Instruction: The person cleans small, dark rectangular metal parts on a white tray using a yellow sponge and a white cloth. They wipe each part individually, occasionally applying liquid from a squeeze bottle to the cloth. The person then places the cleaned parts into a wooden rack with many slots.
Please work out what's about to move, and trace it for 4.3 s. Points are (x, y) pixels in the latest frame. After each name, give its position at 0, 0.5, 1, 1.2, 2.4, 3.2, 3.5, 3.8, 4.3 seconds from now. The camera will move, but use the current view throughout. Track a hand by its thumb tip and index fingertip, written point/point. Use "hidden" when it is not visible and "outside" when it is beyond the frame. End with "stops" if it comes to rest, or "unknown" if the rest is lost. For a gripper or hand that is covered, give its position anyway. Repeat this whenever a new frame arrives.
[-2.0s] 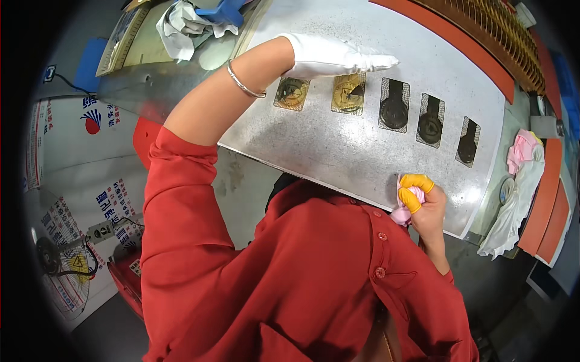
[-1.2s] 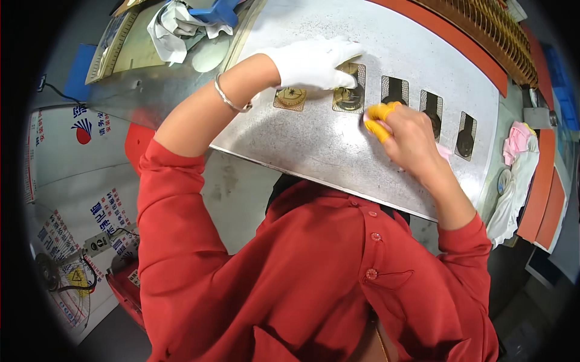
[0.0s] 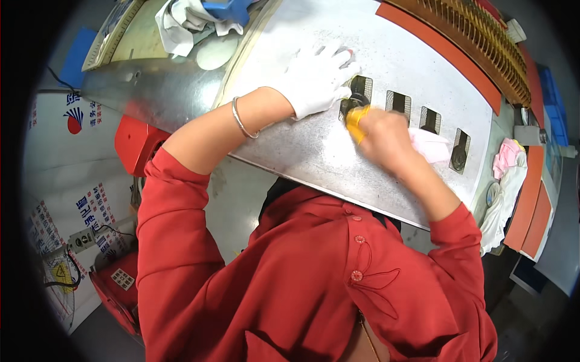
small pink cloth: (430, 145) (438, 238) (435, 229) stops
left hand: (348, 89)/(357, 66) (408, 76)/(412, 70) (426, 83)/(404, 68) (415, 79)/(403, 66) (457, 114)/(440, 98) (458, 118)/(446, 102) (484, 141)/(455, 107) (458, 124)/(443, 104) (480, 139)/(466, 119)
right hand: (357, 129)/(357, 126) (437, 218)/(438, 212) (434, 211)/(436, 206) (433, 211)/(435, 205) (430, 211)/(431, 205) (429, 212)/(429, 208) stops

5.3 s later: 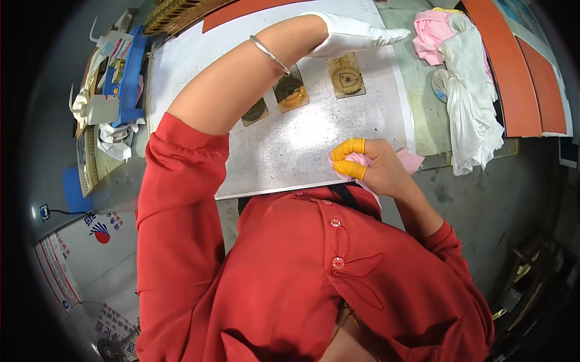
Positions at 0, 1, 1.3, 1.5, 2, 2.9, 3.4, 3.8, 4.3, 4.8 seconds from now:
small pink cloth: (362, 163) (360, 168) (362, 167) (386, 147) hidden hidden (520, 87) stops
round translucent bluish disc: (440, 84) (440, 84) (440, 84) (440, 84) (440, 84) (440, 84) (443, 90) (322, 110) (264, 125) (192, 129)
small white cloth: (469, 131) (469, 131) (469, 131) (469, 131) (469, 131) (469, 131) (465, 146) (340, 173) (280, 170) (248, 154)
left hand: (398, 38)/(399, 34) (370, 45)/(361, 35) (410, 55)/(378, 49) (391, 49)/(366, 40) (333, 96)/(333, 52) (307, 87)/(294, 43) (322, 150)/(310, 102) (355, 139)/(354, 98) (284, 156)/(290, 152) (205, 184)/(151, 131)
right hand: (339, 167)/(332, 161) (336, 168)/(332, 165) (338, 170)/(334, 167) (367, 136)/(366, 131) (360, 97)/(359, 93) (509, 69)/(511, 70) (449, 95)/(454, 84) (339, 111)/(334, 95) (272, 165)/(255, 113) (201, 125)/(215, 138)

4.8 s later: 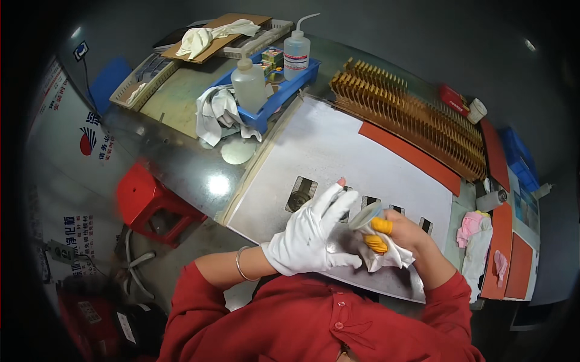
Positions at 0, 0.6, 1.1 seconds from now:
round translucent bluish disc: (365, 215) (321, 112) (291, 53)
small white cloth: (385, 254) (330, 157) (286, 89)
left hand: (357, 257)/(351, 193) (272, 138)/(279, 128) (244, 99)/(214, 82)
right hand: (370, 217)/(355, 227) (282, 156)/(278, 143) (297, 45)/(289, 43)

